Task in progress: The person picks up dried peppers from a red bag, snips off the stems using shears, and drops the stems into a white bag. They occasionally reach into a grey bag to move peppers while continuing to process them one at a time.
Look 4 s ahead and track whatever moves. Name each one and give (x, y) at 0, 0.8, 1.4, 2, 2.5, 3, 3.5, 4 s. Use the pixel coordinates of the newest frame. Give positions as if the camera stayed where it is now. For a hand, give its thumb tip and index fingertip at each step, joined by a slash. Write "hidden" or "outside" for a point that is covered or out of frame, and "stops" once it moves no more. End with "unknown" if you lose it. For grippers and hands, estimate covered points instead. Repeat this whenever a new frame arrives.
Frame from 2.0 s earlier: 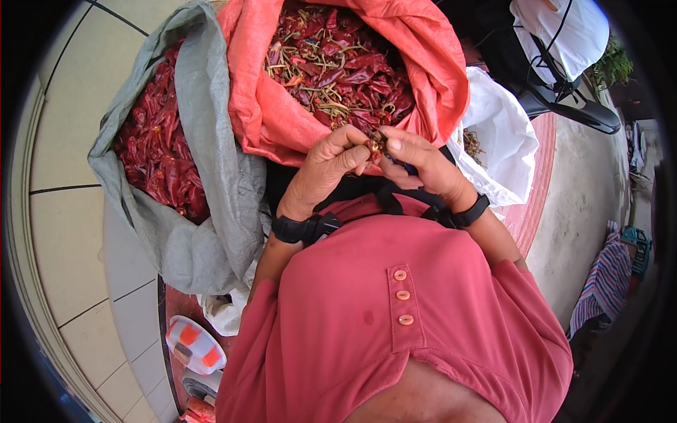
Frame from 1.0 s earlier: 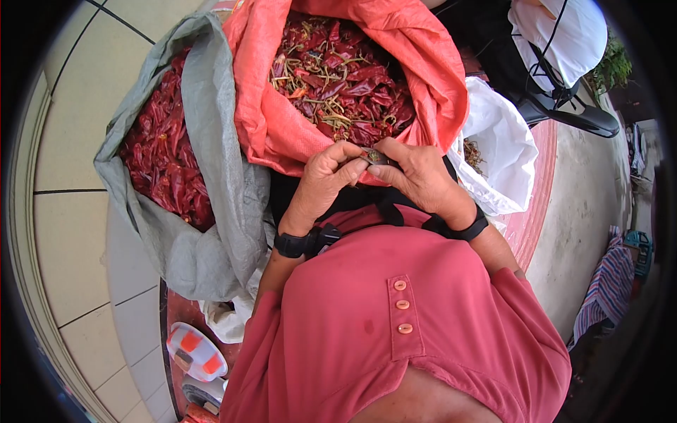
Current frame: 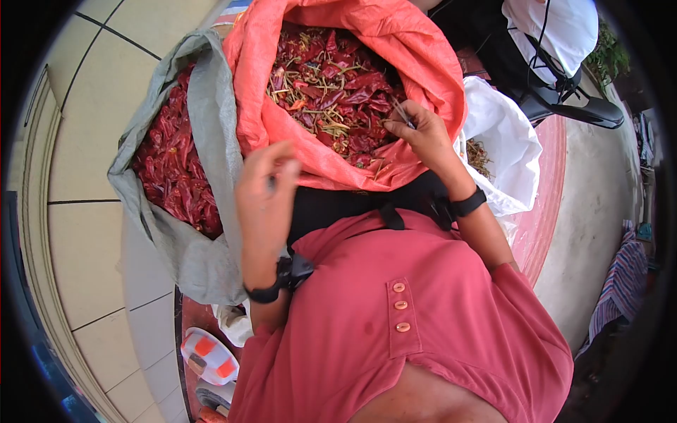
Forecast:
small shears with blue handles: (405, 116) (419, 123) (403, 143) (410, 130) (405, 139) (416, 125) (419, 123) (499, 136)
dried red pepper: hidden (371, 129) (368, 142) (367, 139) (365, 140) (361, 132) (354, 137) (348, 138)
left hand: (295, 166)/(283, 142) (388, 142)/(372, 108) (383, 147)/(375, 118) (372, 141)/(371, 132) (368, 140)/(365, 143) (355, 129)/(357, 128) (347, 128)/(351, 131) (335, 132)/(339, 127)
right hand: (387, 128)/(393, 123) (394, 127)/(396, 130) (386, 141)/(382, 128) (386, 135)/(384, 136) (379, 140)/(383, 134) (388, 124)/(385, 123) (392, 122)/(394, 119) (496, 134)/(497, 131)

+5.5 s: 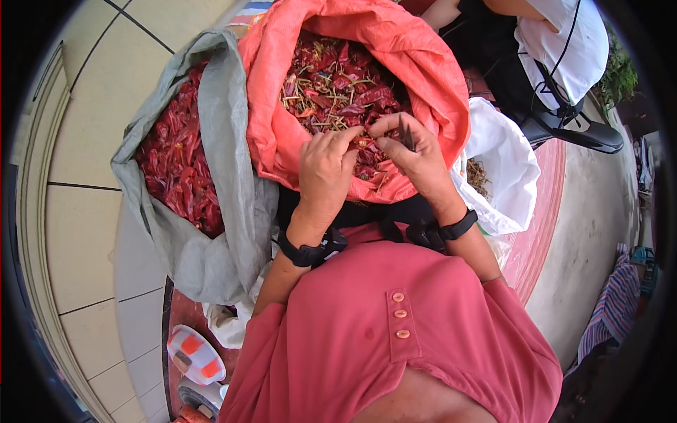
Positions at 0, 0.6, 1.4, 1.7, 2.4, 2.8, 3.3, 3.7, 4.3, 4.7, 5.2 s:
small shears with blue handles: (406, 136) (394, 140) (377, 151) (394, 145) (373, 170) (393, 143) (403, 173) (508, 150) (396, 160) (391, 163) (381, 158)
dried red pepper: hidden hidden hidden (364, 139) (358, 160) (364, 157) (377, 192) hidden hidden hidden hidden
dried red pepper: hidden hidden hidden hidden hidden hidden hidden hidden hidden (356, 152) (334, 144)
left hand: (353, 151)/(357, 130) (349, 152)/(352, 136) (274, 159)/(262, 134) (362, 148)/(357, 134) (367, 163)/(370, 160) (372, 164)/(361, 163) (379, 198)/(374, 202) (201, 186)/(183, 163) (365, 181)/(368, 164) (355, 162)/(350, 151) (339, 152)/(326, 131)
right hand: (379, 143)/(375, 131) (367, 142)/(368, 146) (372, 163)/(381, 150) (372, 154)/(375, 155) (365, 167)/(364, 153) (371, 145)/(372, 149) (395, 133)/(392, 142) (500, 146)/(504, 141) (390, 171)/(398, 166) (386, 177)/(393, 168) (378, 171)/(387, 160)

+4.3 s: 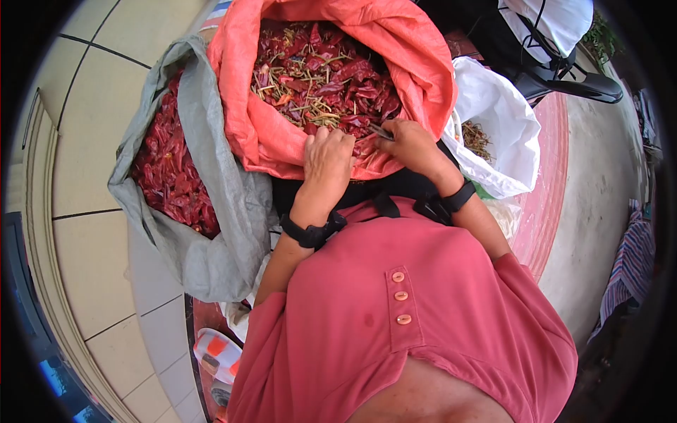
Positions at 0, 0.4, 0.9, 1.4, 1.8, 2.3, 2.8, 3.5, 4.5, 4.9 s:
small shears with blue handles: (382, 132) (377, 136) (365, 132) (377, 130) (493, 111) (385, 124) (357, 131) (391, 105) (366, 133) (364, 134)
dried red pepper: hidden (334, 130) (307, 125) (312, 129) (333, 133) (342, 128) (339, 124) (352, 126) (342, 127) (342, 129)
left hand: (352, 158)/(352, 141) (335, 140)/(328, 130) (313, 133)/(297, 114) (321, 137)/(312, 118) (336, 138)/(332, 129) (349, 137)/(338, 133) (350, 131)/(347, 130) (351, 125)/(355, 126) (334, 129)/(337, 120) (336, 132)/(339, 121)
right hand: (377, 144)/(385, 138) (373, 151)/(380, 141) (363, 146)/(372, 133) (368, 142)/(370, 136) (490, 97)/(489, 97) (355, 135)/(352, 123) (347, 119)/(348, 116) (372, 107)/(372, 104) (364, 146)/(361, 132) (362, 148)/(360, 134)

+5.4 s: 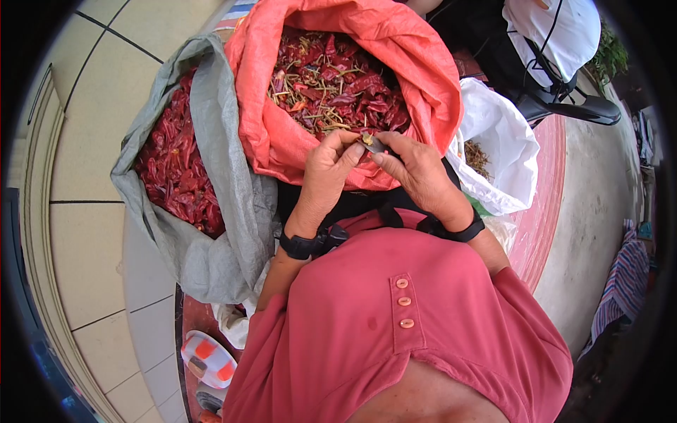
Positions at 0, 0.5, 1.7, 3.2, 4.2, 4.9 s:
small shears with blue handles: (377, 146) (375, 149) (365, 108) (401, 97) (402, 107) (398, 119)
dried red pepper: hidden hidden hidden (367, 107) (372, 122) (369, 121)
left hand: (361, 147)/(364, 138) (364, 152)/(366, 148) (182, 173)/(167, 159) (375, 111)/(369, 101) (368, 121)/(370, 129) (364, 124)/(373, 120)
right hand: (376, 158)/(378, 143) (374, 165)/(380, 143) (364, 116)/(363, 99) (379, 100)/(376, 98) (384, 104)/(380, 111) (487, 127)/(497, 128)

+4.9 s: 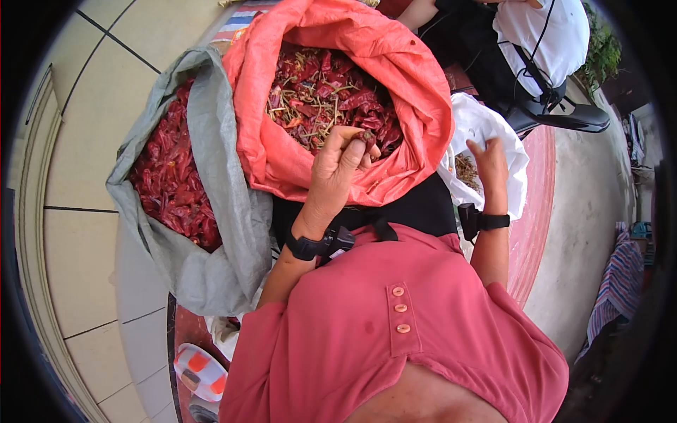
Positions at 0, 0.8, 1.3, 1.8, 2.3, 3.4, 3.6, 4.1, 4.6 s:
small shears with blue handles: (393, 137) (387, 151) (388, 158) (410, 140) (404, 150) (383, 97) (381, 106) (386, 150) (394, 120)
dried red pepper: (365, 140) (369, 147) (370, 154) (368, 158) (341, 144) (175, 169) hidden hidden hidden
long dried red pepper: hidden hidden hidden hidden hidden (345, 112) (330, 128) (352, 150) (363, 153)
left hand: (361, 142)/(369, 138) (366, 146)/(369, 143) (370, 154)/(370, 151) (363, 157)/(367, 151) (339, 151)/(341, 139) (179, 180)/(169, 166) (158, 169)/(120, 169) (367, 160)/(363, 135) (378, 156)/(374, 150)
right hand: (477, 141)/(487, 142) (380, 166)/(390, 147) (380, 170)/(388, 160) (410, 140)/(407, 141) (388, 154)/(397, 145) (358, 105)/(362, 96) (350, 118)/(352, 105) (373, 151)/(369, 138) (373, 126)/(371, 130)

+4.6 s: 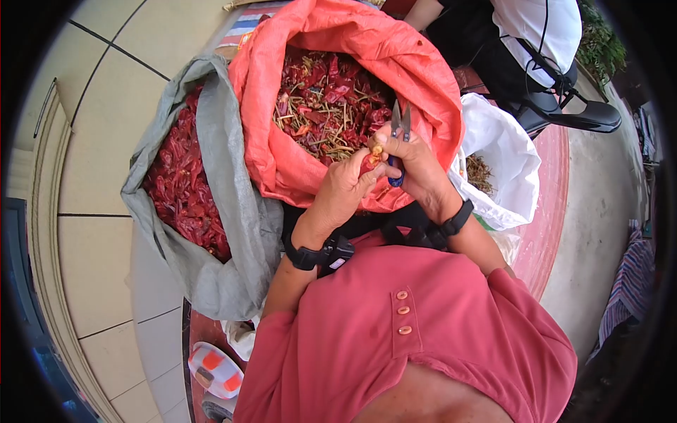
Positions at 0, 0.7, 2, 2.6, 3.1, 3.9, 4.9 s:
small shears with blue handles: (400, 129) (499, 123) (398, 162) (417, 142) (504, 138) (389, 120) (400, 133)
long dried red pepper: (369, 163) (210, 160) hidden hidden hidden hidden hidden
dried red pepper: hidden hidden (360, 144) (373, 160) (285, 170) hidden hidden
left hand: (384, 166)/(381, 160) (230, 153)/(203, 141) (356, 147)/(359, 126) (378, 167)/(384, 159) (288, 178)/(285, 154) (354, 181)/(353, 167) (357, 156)/(355, 143)
right hand: (378, 136)/(377, 140) (491, 123)/(491, 118) (374, 162)/(382, 152) (394, 139)/(390, 148) (492, 124)/(496, 122) (383, 127)/(380, 116) (377, 138)/(376, 138)

